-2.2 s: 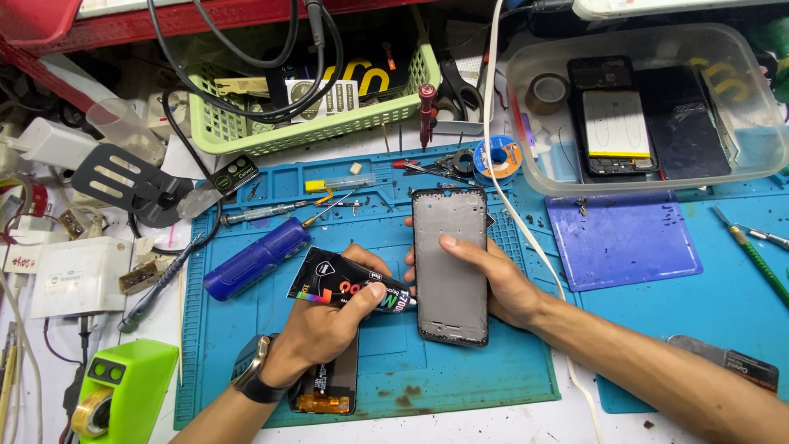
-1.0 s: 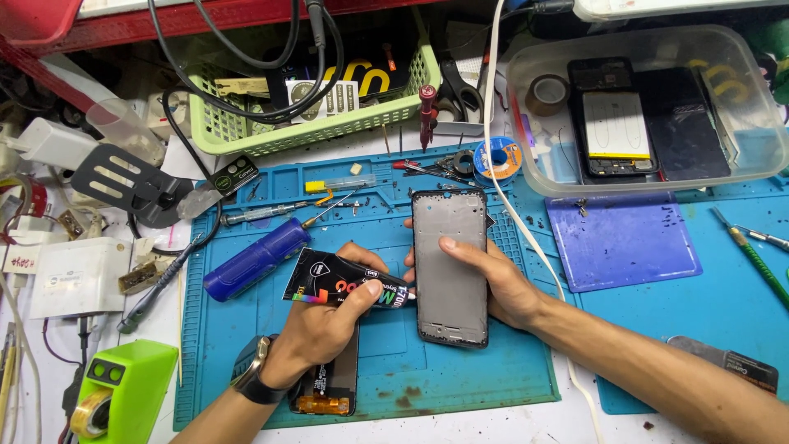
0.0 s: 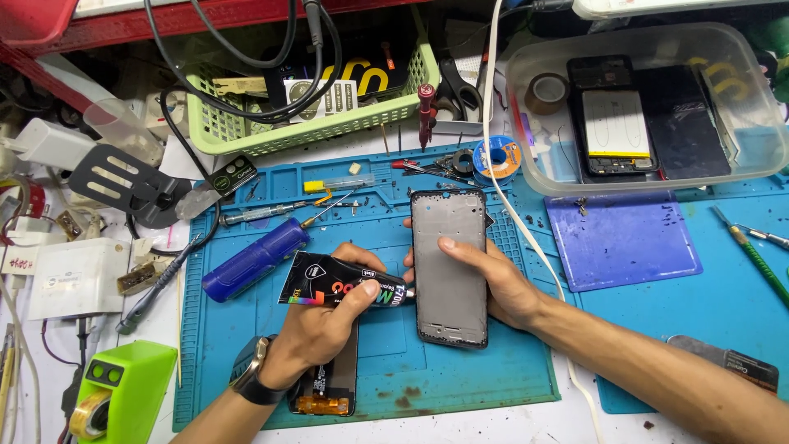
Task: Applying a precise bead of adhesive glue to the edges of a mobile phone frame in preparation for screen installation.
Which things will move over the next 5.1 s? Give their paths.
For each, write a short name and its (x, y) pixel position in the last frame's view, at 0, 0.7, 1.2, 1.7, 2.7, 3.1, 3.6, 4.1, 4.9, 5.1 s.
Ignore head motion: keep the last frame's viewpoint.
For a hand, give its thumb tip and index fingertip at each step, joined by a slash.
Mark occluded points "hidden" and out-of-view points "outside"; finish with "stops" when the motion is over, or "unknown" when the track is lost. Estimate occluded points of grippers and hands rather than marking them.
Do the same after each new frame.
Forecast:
black adhesive tube: (343, 284) (341, 282) (343, 283) (347, 287) (362, 305) stops
left hand: (374, 280)/(383, 278) (368, 276)/(380, 270) (370, 278)/(381, 272) (376, 287)/(386, 284) (393, 314)/(402, 311) (394, 312)/(403, 308) (393, 313)/(402, 310) stops

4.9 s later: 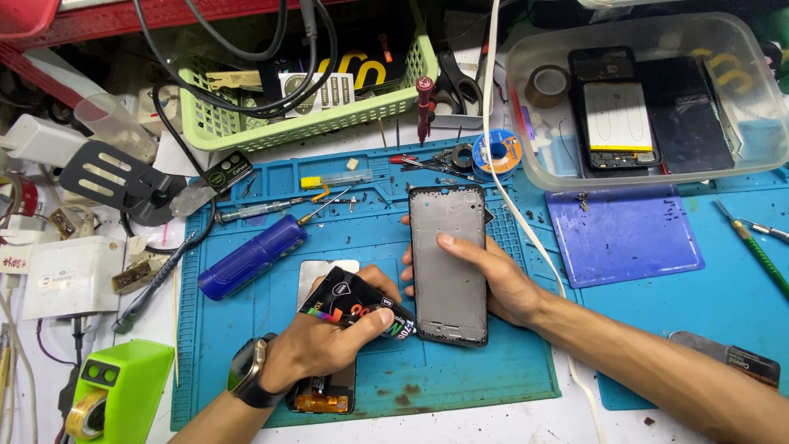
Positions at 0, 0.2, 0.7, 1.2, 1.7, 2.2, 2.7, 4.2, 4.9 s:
black adhesive tube: (357, 305) (356, 303) (354, 300) (351, 298) (352, 295) (351, 296) (343, 289) (349, 278) (363, 287)
gray phone frame with black rim: (448, 265) (448, 265) (448, 265) (447, 266) (447, 266) (448, 266) (448, 267) (495, 230) (495, 230)
left hand: (389, 311)/(398, 306) (386, 309)/(397, 303) (385, 304)/(395, 299) (382, 299)/(394, 295) (384, 297)/(395, 292) (384, 298)/(394, 294) (374, 290)/(384, 288) (372, 270)/(382, 259) (387, 280)/(396, 270)
right hand: (442, 237)/(404, 222) (441, 236)/(405, 222) (442, 237)/(405, 224) (442, 238)/(405, 224) (441, 237)/(404, 223) (441, 237)/(404, 224) (441, 239)/(403, 223) (446, 249)/(474, 176) (447, 244)/(475, 181)

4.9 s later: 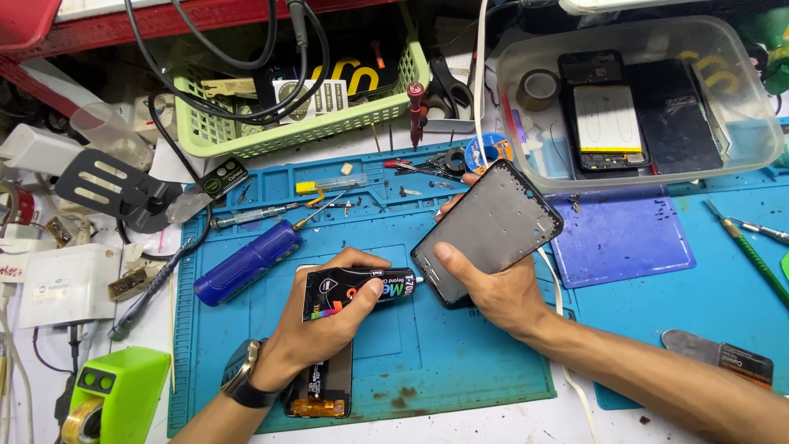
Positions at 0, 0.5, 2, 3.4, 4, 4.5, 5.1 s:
left hand: (382, 282)/(391, 273) (382, 283)/(392, 273) (383, 287)/(394, 275) (375, 275)/(385, 263) (370, 269)/(380, 259) (369, 267)/(378, 263) (372, 270)/(381, 266)

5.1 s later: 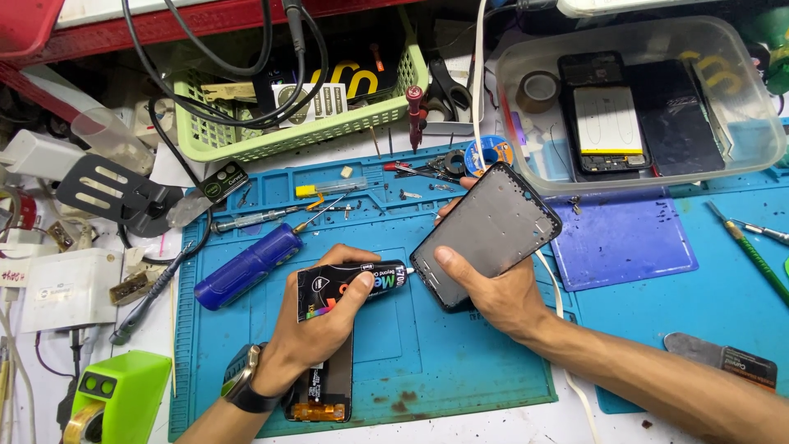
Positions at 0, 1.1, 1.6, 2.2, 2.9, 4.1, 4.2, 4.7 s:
black adhesive tube: (351, 285) (344, 279) (327, 276) (294, 253) (299, 261) stops
gray phone frame with black rim: (486, 236) (485, 236) (484, 234) (458, 244) (459, 235) stops
left hand: (371, 274)/(381, 270) (363, 266)/(371, 259) (344, 260)/(356, 247) (304, 242)/(327, 236) (329, 244)/(336, 246) (336, 246)/(343, 247) stops
right hand: (439, 251)/(464, 186) (440, 253)/(466, 187) (442, 249)/(466, 186) (453, 237)/(451, 203) (464, 243)/(472, 182) (459, 247)/(469, 199) stops

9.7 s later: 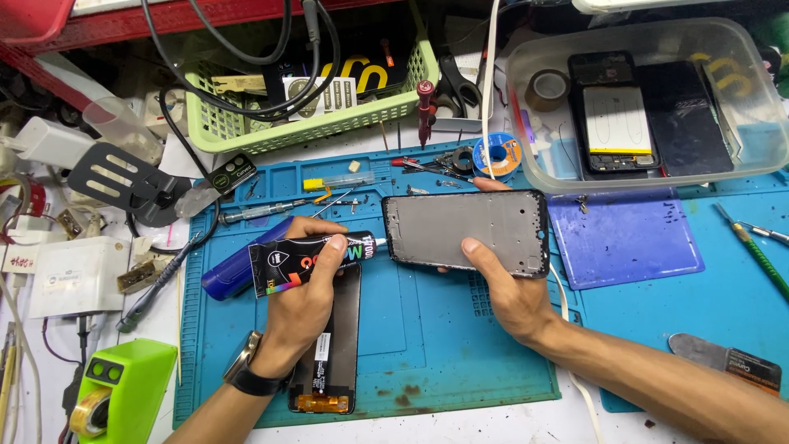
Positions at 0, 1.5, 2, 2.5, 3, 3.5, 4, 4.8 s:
black adhesive tube: (311, 259) (311, 261) (316, 262) (313, 262) (311, 261) (294, 257) (300, 260) (292, 258)
gray phone frame with black rim: (465, 232) (464, 232) (464, 232) (463, 232) (464, 231) (466, 225) (435, 222) (413, 261)
left hand: (336, 235)/(342, 232) (338, 237)/(344, 236) (343, 241)/(349, 243) (340, 239)/(348, 240) (338, 234)/(344, 233) (318, 232)/(326, 226) (319, 248)/(337, 253) (310, 242)/(330, 243)
right hand: (470, 240)/(482, 190) (474, 238)/(487, 181) (475, 239)/(489, 186) (474, 239)/(483, 182) (471, 238)/(485, 183) (467, 233)/(475, 175) (449, 255)/(465, 185) (431, 271)/(432, 204)

